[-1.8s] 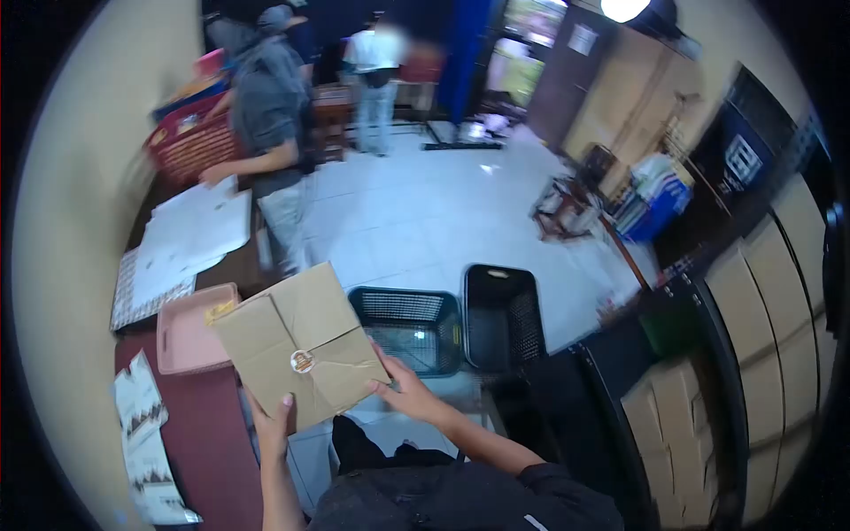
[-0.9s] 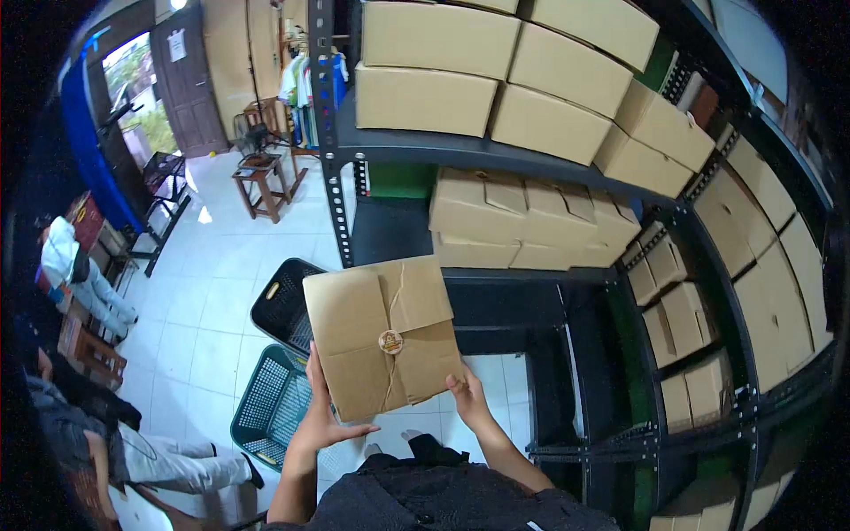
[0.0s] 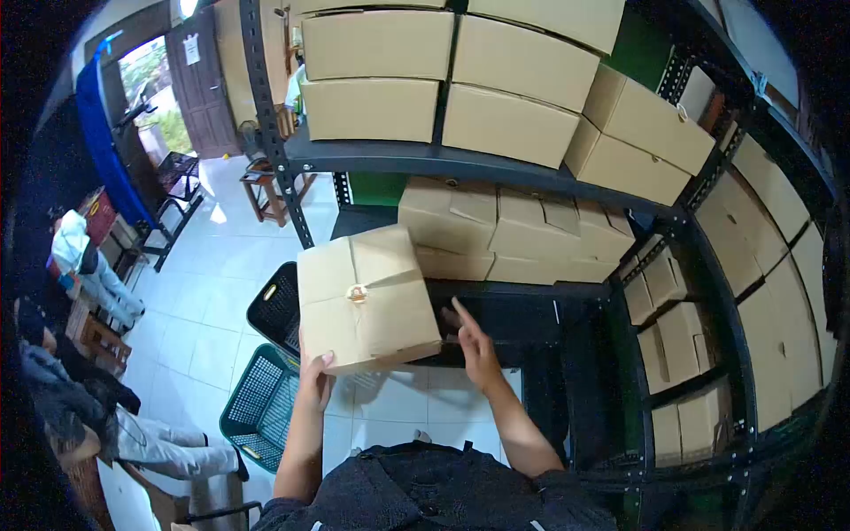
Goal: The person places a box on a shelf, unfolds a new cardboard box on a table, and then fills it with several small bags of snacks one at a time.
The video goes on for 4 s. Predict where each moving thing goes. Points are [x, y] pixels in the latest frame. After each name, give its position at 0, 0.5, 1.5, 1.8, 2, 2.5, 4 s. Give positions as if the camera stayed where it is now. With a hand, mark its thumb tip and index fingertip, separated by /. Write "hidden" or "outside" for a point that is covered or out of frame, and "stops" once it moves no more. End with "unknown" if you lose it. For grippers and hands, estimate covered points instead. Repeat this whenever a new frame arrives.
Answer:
sealed cardboard box with round sticker: [365, 297] [343, 333] [361, 284] [379, 307] [440, 337] [523, 320] [588, 254]
left hand: [327, 361]/[315, 325] [321, 391]/[295, 361] [322, 305]/[309, 273] [325, 324]/[327, 303] [387, 335]/[394, 311] [481, 315]/[500, 295] [546, 217]/[574, 211]
right hand: [453, 333]/[457, 306] [403, 225]/[394, 204] [454, 232]/[435, 209] [461, 243]/[451, 226] [511, 279]/[510, 265] [526, 387]/[536, 383] [535, 319]/[554, 317]

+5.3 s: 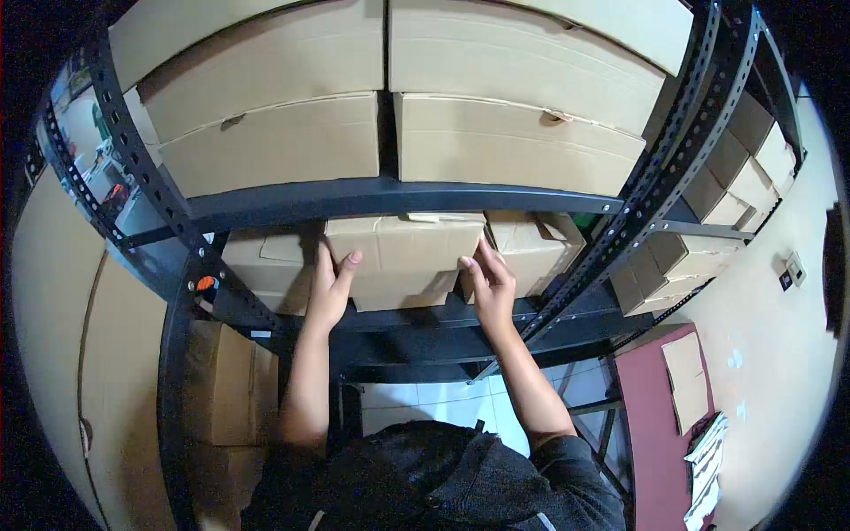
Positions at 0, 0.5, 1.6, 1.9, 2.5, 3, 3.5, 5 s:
plain folding cardboard box: [687, 381] [687, 381] [687, 381] [687, 381] [687, 381] [732, 370] [744, 393] [762, 465]
left hand: [357, 252]/[333, 227] [348, 254]/[326, 231] [576, 387]/[568, 345] [640, 409]/[645, 383] [672, 394]/[676, 381] [679, 353]/[683, 340] [688, 379]/[686, 370] [722, 471]/[722, 466]
right hand: [467, 262]/[478, 237] [456, 258]/[468, 231] [598, 384]/[609, 371] [666, 452]/[674, 446] [678, 476]/[680, 474] [700, 427]/[703, 429] [717, 448]/[714, 446] [728, 470]/[733, 465]

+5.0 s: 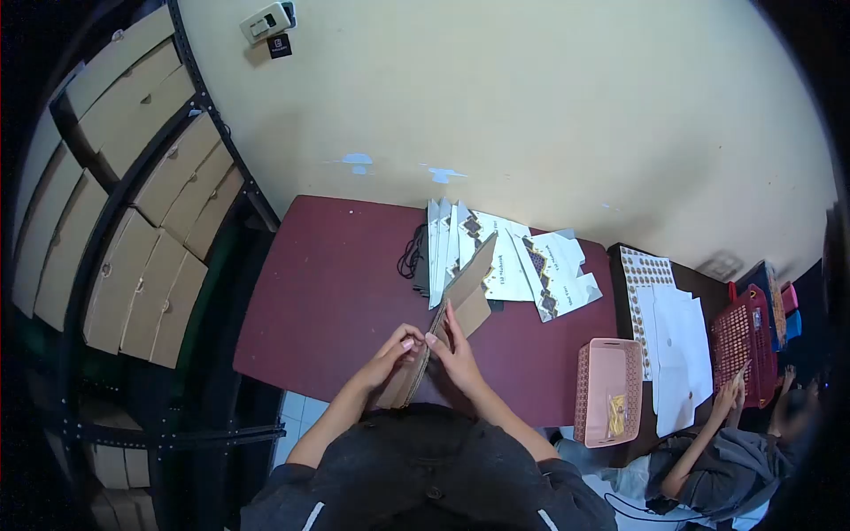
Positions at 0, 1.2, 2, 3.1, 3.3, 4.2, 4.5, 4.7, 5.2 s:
plain folding cardboard box: [436, 325] [433, 287] [420, 346] [426, 338] [426, 336] [393, 353] [411, 361] [416, 359] [412, 353]
left hand: [420, 351]/[419, 336] [333, 299]/[318, 278] [375, 333]/[352, 319] [370, 399]/[386, 365] [381, 376]/[370, 340] [424, 342]/[415, 297] [441, 355]/[446, 312] [447, 354]/[455, 313] [439, 313]/[444, 295]
right hand: [429, 337]/[449, 303] [521, 342]/[509, 335] [445, 332]/[443, 318] [492, 267]/[465, 285] [484, 288]/[460, 278] [448, 363]/[450, 331] [486, 381]/[481, 334] [487, 324]/[482, 293] [453, 331]/[455, 295]

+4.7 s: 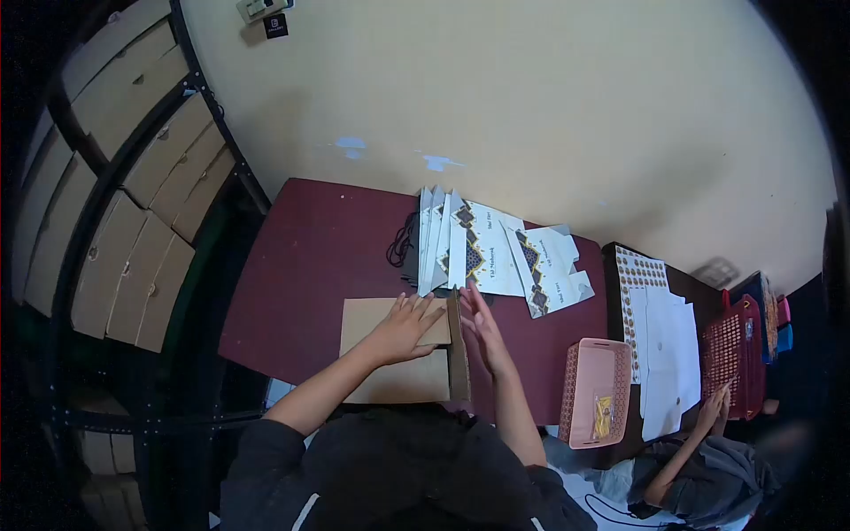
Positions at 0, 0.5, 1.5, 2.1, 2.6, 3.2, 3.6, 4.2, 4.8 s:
plain folding cardboard box: [401, 350] [395, 343] [389, 346] [410, 279] [406, 320] [401, 320] [394, 323] [392, 292] [430, 342]
left hand: [432, 348]/[442, 306] [425, 306]/[431, 288] [413, 358]/[426, 333] [315, 294]/[337, 273] [398, 351]/[370, 300] [338, 348]/[330, 304] [369, 377]/[346, 315] [377, 356]/[363, 348] [385, 389]/[380, 381]
right hand: [474, 321]/[471, 288] [439, 326]/[443, 288] [450, 321]/[454, 306] [511, 298]/[478, 290] [445, 336]/[466, 306] [445, 350]/[463, 340] [431, 346]/[444, 318] [429, 350]/[427, 334] [441, 333]/[448, 311]

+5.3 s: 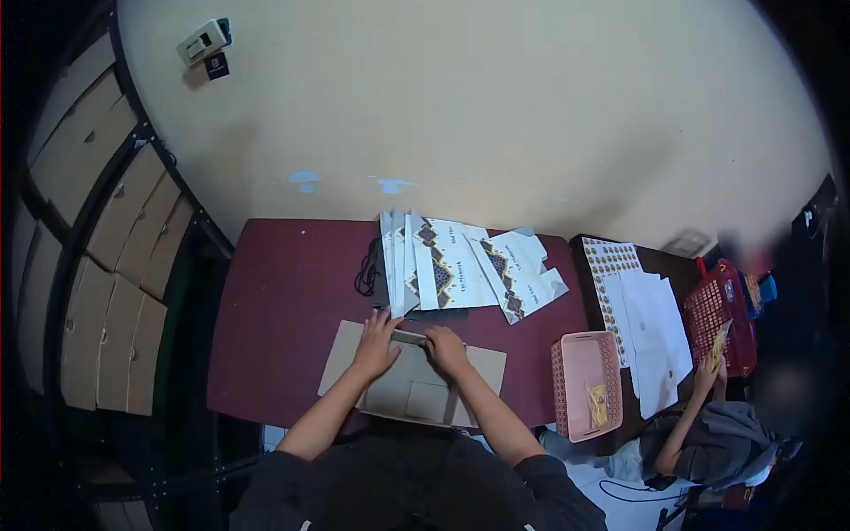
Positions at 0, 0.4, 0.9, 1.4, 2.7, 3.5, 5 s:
plain folding cardboard box: [409, 377] [411, 378] [407, 375] [425, 369] [414, 351] stops
clear bag of yellow snack sticks: [719, 346] [719, 346] [719, 346] [719, 346] [719, 346] [632, 390] [453, 387]
left hand: [402, 349]/[397, 331] [377, 358]/[379, 328] [376, 370]/[374, 336] [389, 376]/[372, 345] [532, 417]/[546, 406] [587, 401]/[570, 381] [441, 382]/[445, 369]
right hand: [427, 341]/[425, 335] [457, 382]/[476, 361] [455, 381]/[468, 366] [465, 434]/[484, 424] [575, 415]/[586, 406] [589, 406]/[612, 391] [446, 380]/[445, 378]

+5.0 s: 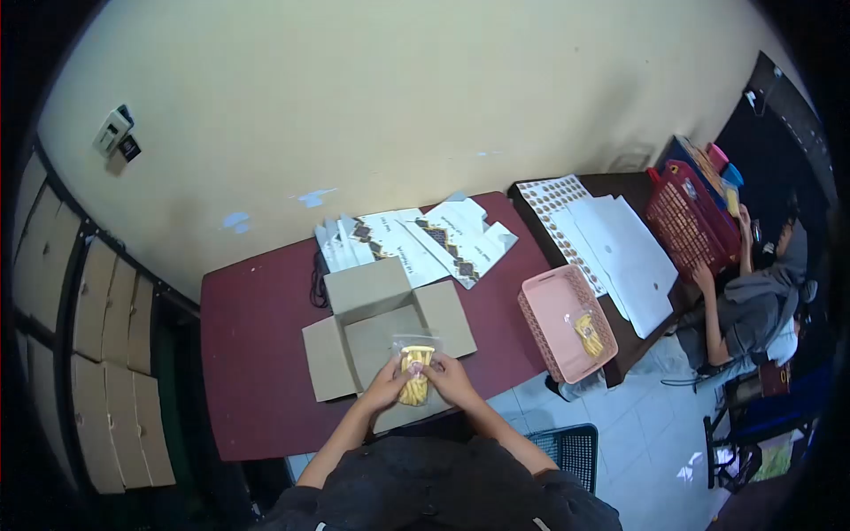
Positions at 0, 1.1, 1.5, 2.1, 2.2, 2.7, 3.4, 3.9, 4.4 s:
clear bag of yellow snack sticks: [414, 370] [379, 331] [393, 334] [385, 349] [386, 352] [412, 363] [432, 368] [416, 387] [465, 374]
left hand: [415, 368]/[416, 354] [375, 336]/[372, 324] [397, 346]/[390, 325] [379, 349]/[382, 335] [371, 348]/[381, 336] [395, 359]/[400, 340] [434, 386]/[429, 350] [403, 350]/[406, 349] [431, 356]/[433, 329]
right hand: [419, 365]/[418, 363] [385, 325]/[384, 326] [400, 324]/[401, 310] [395, 354]/[392, 347] [401, 355]/[393, 356] [417, 353]/[410, 363] [453, 335]/[443, 340] [427, 358]/[413, 362] [471, 355]/[465, 335]

